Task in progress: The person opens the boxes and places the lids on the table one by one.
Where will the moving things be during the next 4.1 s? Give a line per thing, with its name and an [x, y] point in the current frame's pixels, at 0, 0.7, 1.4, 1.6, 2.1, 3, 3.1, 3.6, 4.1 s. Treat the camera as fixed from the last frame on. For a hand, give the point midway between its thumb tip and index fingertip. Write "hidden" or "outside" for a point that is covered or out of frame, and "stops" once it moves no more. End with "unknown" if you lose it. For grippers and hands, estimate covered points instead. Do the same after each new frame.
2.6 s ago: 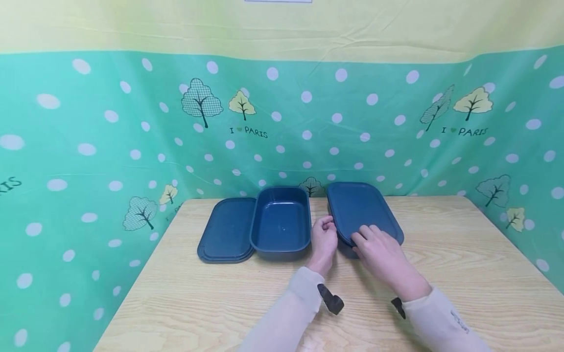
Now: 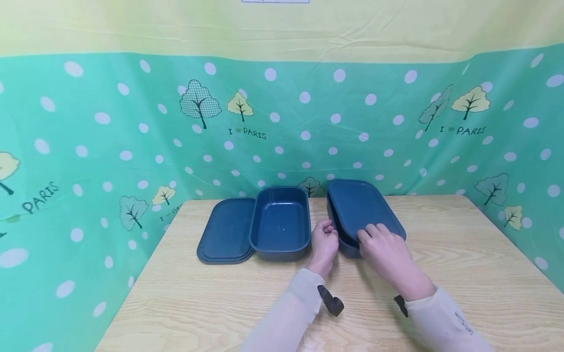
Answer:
dark blue plastic lid: [365, 208] [365, 207] [366, 204] [367, 203] [367, 200] [371, 194] [372, 192] [375, 192] [380, 194]
right hand: [363, 242] [364, 238] [369, 233] [370, 232] [375, 228] [387, 220] [388, 219] [392, 217] [397, 216]

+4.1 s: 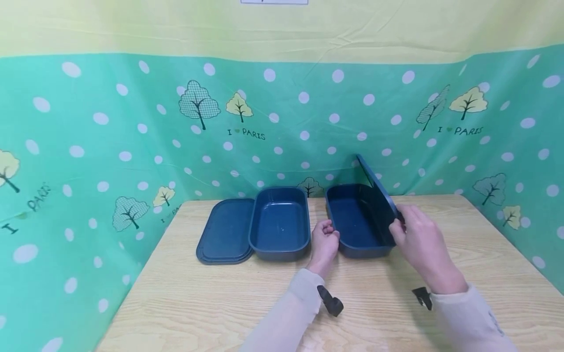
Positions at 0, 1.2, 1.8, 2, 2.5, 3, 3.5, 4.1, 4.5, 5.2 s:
dark blue plastic lid: [379, 194] [392, 195] [397, 195] [398, 195] [403, 195] [405, 196] [408, 197] [410, 198] [411, 199] [414, 201]
right hand: [396, 216] [415, 215] [422, 216] [424, 215] [432, 212] [436, 213] [441, 213] [444, 214] [444, 216] [448, 219]

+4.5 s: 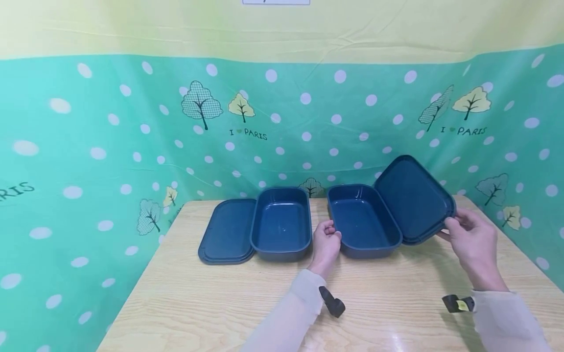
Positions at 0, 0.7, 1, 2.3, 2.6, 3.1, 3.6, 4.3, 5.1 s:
dark blue plastic lid: [414, 199] [417, 202] [418, 203] [421, 209] [421, 212] [422, 213] [423, 215] [424, 219] [424, 222]
right hand: [447, 216] [451, 219] [454, 222] [459, 229] [456, 231] [458, 234] [463, 234] [468, 240] [471, 247]

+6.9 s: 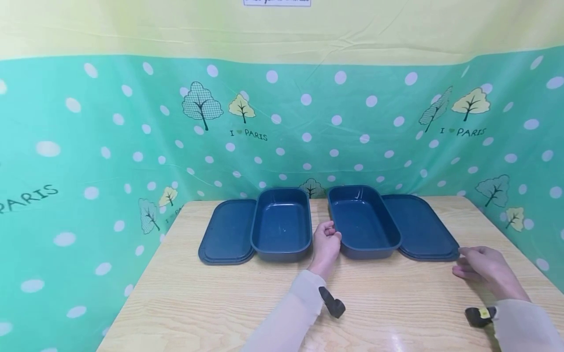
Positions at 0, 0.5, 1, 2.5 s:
left hand: [335, 230] [334, 230] [335, 230] [328, 216]
right hand: [467, 253] [467, 252] [466, 251] [423, 219]

